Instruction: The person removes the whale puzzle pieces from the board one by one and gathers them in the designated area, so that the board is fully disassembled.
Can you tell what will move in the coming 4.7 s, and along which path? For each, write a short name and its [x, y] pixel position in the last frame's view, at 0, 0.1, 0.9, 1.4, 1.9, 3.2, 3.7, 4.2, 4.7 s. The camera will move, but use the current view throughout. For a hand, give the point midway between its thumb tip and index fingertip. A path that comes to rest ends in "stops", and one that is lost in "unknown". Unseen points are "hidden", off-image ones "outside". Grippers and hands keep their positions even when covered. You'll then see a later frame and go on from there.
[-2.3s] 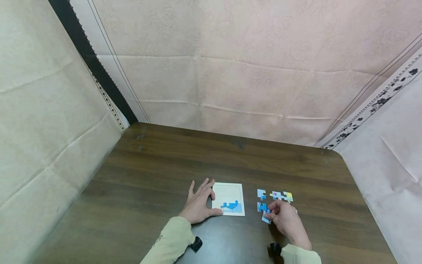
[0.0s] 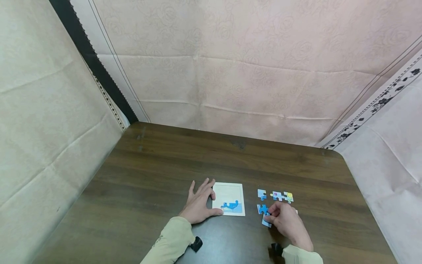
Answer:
blue bottom-left corner puzzle piece: [266, 221] [266, 222] [258, 217] [266, 225] [265, 224] [264, 221] stops
right hand: [265, 218] [265, 217] [258, 213] [263, 218] [261, 218] [257, 210] [241, 207] [231, 207] [229, 208]

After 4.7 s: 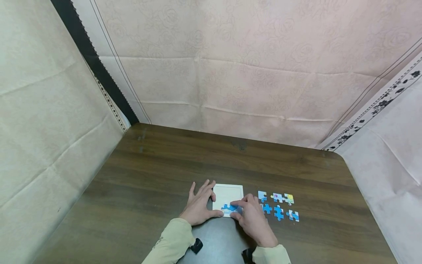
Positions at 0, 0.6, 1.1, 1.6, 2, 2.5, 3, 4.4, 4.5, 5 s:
blue and white edge puzzle piece: [228, 209] [228, 209] [228, 208] [228, 209] [227, 210] [231, 208] [236, 207] [282, 226] stops
right hand: [229, 210] [229, 211] [229, 210] [230, 210] [231, 211] [234, 210] [238, 209] [284, 224] stops

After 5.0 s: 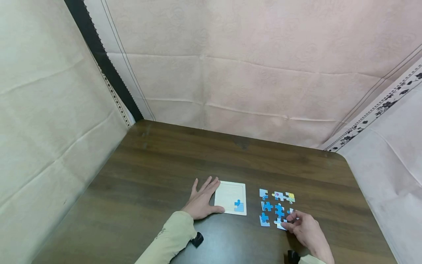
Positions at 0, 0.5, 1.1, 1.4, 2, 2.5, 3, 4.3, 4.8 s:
blue bottom-right corner puzzle piece: [239, 207] [239, 207] [239, 207] [239, 207] [240, 204] [238, 205] [251, 204] [301, 226] [298, 227]
right hand: [284, 223] [283, 222] [255, 204] [238, 203] [237, 203] [237, 202] [250, 202] [301, 222] [299, 223]

